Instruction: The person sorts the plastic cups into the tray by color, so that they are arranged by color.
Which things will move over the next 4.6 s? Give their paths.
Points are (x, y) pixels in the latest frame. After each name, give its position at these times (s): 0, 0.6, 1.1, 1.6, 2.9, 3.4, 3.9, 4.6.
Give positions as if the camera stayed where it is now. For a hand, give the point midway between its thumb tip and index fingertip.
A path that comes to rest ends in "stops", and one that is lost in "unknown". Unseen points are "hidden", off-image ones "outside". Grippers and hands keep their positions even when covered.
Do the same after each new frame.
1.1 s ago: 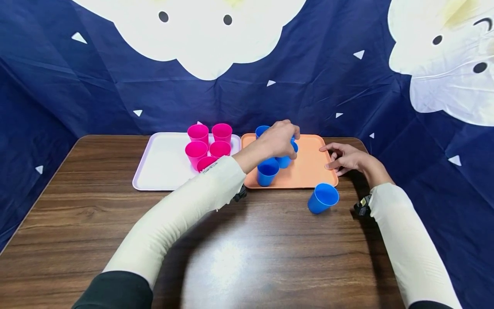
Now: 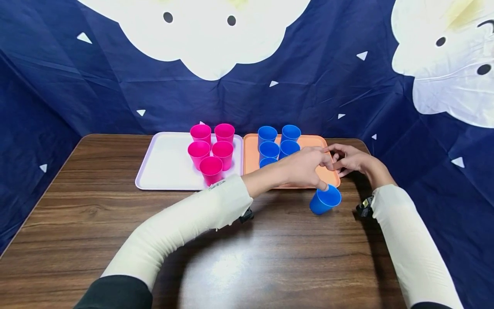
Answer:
blue plastic cup: (326, 199) (326, 199) (326, 199) (326, 199) (304, 170) (299, 170) stops
left hand: (325, 180) (329, 194) (326, 197) (327, 197) (306, 169) (301, 168) (300, 169) (298, 166)

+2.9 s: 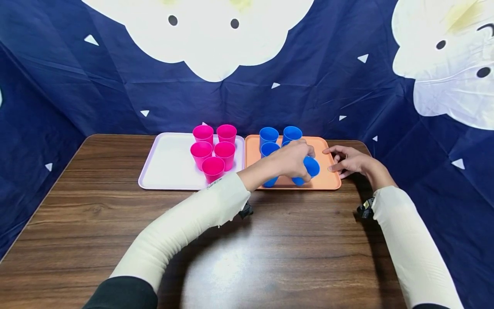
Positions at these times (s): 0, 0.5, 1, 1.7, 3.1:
left hand: (307, 169) (302, 169) (301, 170) (299, 167) (270, 159)

